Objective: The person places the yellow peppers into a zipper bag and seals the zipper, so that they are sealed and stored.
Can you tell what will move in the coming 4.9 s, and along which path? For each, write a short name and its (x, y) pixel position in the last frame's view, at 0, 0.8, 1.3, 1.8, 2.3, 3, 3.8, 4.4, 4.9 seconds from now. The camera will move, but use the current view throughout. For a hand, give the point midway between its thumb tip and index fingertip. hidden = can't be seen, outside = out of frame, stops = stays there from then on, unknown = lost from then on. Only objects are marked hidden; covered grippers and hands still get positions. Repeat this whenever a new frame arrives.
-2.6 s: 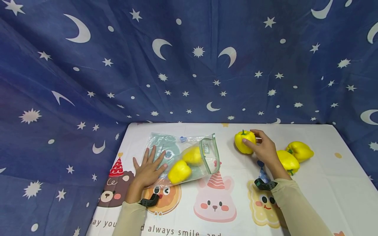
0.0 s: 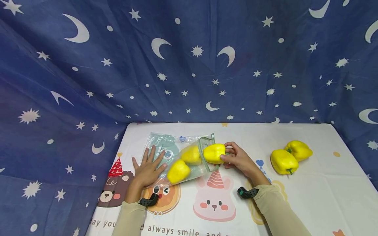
yellow bell pepper: (214, 153) (213, 155) (213, 155) (210, 154) (208, 153) (203, 153) (195, 153) (187, 153) (188, 153)
right hand: (221, 151) (220, 153) (220, 153) (219, 153) (216, 152) (211, 153) (203, 154) (199, 153) (199, 154)

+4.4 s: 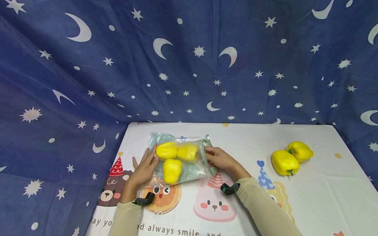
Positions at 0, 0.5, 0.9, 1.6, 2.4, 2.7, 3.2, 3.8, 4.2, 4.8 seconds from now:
right hand: (199, 154) (200, 154) (204, 157) (219, 152) (241, 147) (254, 142) (277, 136) (295, 140) (297, 143) (297, 145)

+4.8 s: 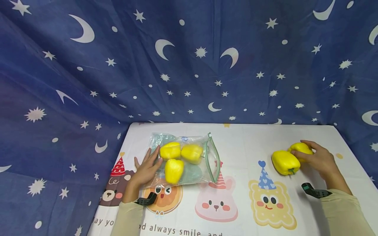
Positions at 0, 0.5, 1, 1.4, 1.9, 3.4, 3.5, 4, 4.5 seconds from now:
yellow bell pepper: (301, 152) (302, 150) (300, 146) (297, 144) (288, 140) (244, 141) (240, 143) (227, 153) (219, 159)
right hand: (298, 145) (299, 143) (297, 139) (293, 139) (284, 135) (238, 135) (235, 137) (224, 148) (218, 156)

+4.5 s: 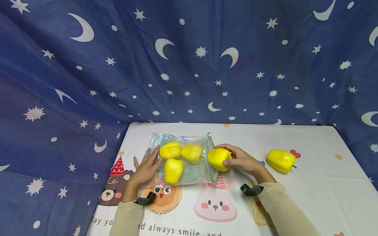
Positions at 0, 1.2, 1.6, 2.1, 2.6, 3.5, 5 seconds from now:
yellow bell pepper: (219, 159) (208, 167) (205, 168) (202, 169) (201, 169) (191, 171) (189, 172)
right hand: (218, 156) (211, 164) (212, 164) (210, 166) (211, 166) (204, 169) (214, 164)

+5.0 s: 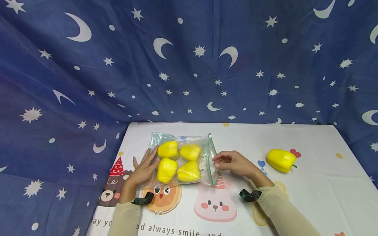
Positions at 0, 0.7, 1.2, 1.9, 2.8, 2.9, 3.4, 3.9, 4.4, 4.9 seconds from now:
yellow bell pepper: (281, 160) (281, 160) (281, 160) (281, 161) (282, 162) (282, 162) (276, 160) (257, 156) (237, 159) (226, 158)
right hand: (214, 164) (251, 153) (273, 151) (277, 154) (277, 155) (277, 155) (272, 154) (256, 149) (237, 153) (227, 153)

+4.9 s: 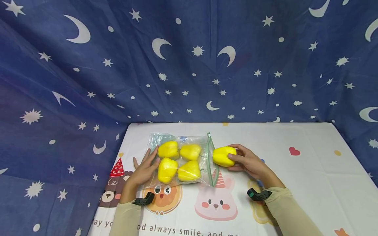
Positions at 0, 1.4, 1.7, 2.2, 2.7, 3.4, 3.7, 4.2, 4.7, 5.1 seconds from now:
yellow bell pepper: (225, 156) (209, 157) (207, 158) (205, 158) (203, 160) (200, 162) stops
right hand: (227, 152) (212, 155) (209, 155) (209, 156) (207, 159) (206, 161) (205, 160) (204, 160) (208, 160) (208, 160)

